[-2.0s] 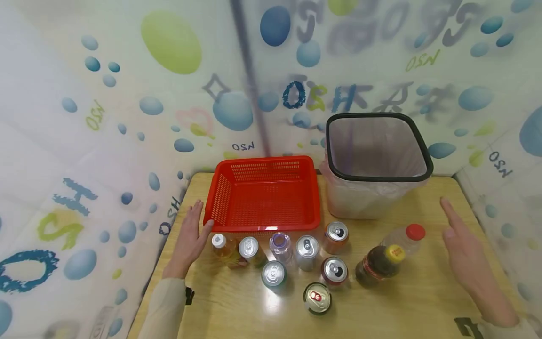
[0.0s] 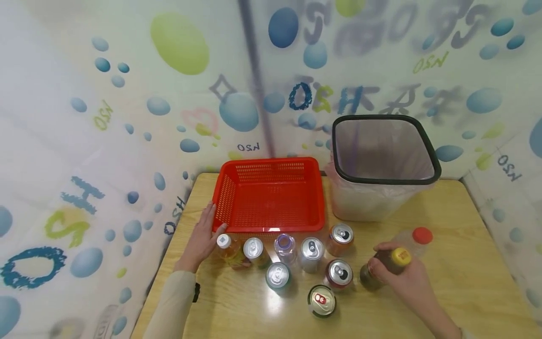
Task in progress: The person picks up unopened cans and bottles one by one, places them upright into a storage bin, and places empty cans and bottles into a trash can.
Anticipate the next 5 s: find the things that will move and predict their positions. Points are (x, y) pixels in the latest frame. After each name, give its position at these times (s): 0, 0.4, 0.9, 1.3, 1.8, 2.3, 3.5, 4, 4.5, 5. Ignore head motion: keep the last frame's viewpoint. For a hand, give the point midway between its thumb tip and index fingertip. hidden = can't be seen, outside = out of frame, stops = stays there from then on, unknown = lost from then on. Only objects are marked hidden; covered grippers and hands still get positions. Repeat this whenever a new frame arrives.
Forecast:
cola bottle with yellow cap: (383, 266) (391, 262) (384, 236) (331, 198) (291, 172) (291, 170) (298, 175) stops
right hand: (369, 257) (376, 253) (370, 229) (316, 188) (275, 155) (275, 151) (285, 151) (284, 167) (329, 192) (412, 208)

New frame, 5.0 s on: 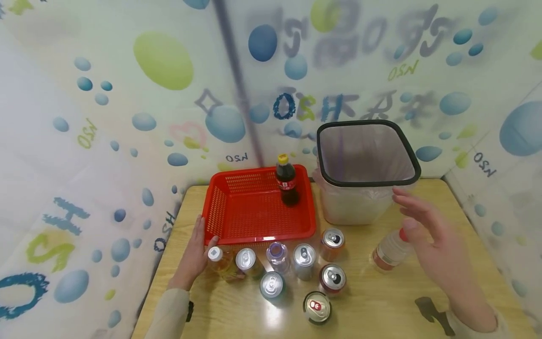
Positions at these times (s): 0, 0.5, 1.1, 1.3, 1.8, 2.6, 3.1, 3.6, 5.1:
clear water bottle with red cap: (392, 250) (392, 250) (392, 250) (392, 250) (392, 250) (393, 247) (395, 250) (403, 246) (308, 201)
right hand: (394, 208) (415, 212) (411, 221) (405, 225) (395, 230) (386, 237) (389, 239) (395, 236) (294, 193)

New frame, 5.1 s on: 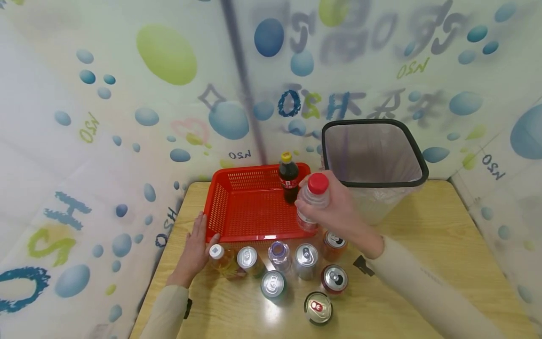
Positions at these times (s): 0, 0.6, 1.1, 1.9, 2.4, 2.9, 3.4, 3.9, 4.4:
clear water bottle with red cap: (313, 202) (288, 196) (289, 198) stops
right hand: (298, 193) (272, 187) (274, 190) (276, 190) (280, 176) (290, 189) (301, 213) (307, 224) (304, 226)

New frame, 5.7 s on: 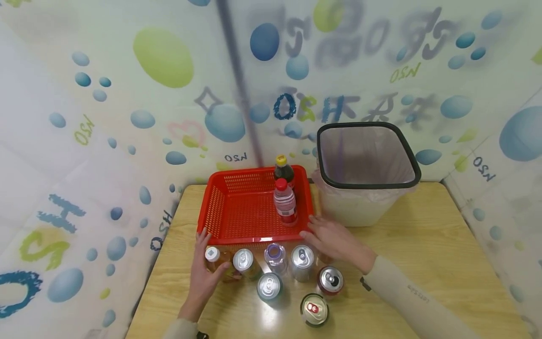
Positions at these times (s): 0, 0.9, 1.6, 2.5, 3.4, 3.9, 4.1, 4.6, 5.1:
amber tea bottle with white cap: (220, 263) (213, 265) (193, 259) (224, 193) (252, 181) (260, 185) (262, 185) stops
left hand: (218, 246) (210, 252) (183, 240) (217, 177) (250, 164) (256, 167) (259, 168) (265, 173) (261, 173)

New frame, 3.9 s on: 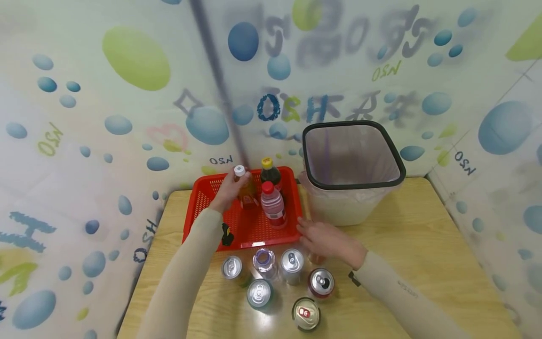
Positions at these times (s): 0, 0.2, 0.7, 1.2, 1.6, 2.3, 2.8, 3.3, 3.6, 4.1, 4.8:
left hand: (242, 170) (245, 171) (252, 175) (248, 176) (230, 179) (222, 215) (223, 240) (235, 258) (238, 262) (240, 266) (232, 264)

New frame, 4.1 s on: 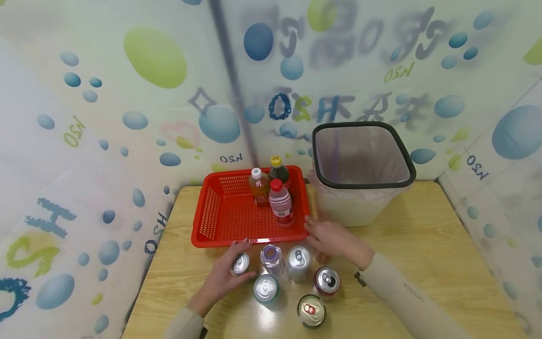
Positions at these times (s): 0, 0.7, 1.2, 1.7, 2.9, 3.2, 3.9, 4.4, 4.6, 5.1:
slim green can with silver top: (243, 266) (239, 266) (229, 255) (218, 217) (236, 189) (239, 191) stops
left hand: (248, 261) (240, 258) (228, 243) (215, 204) (234, 181) (237, 181) (241, 182) (241, 184) (242, 184) (224, 178)

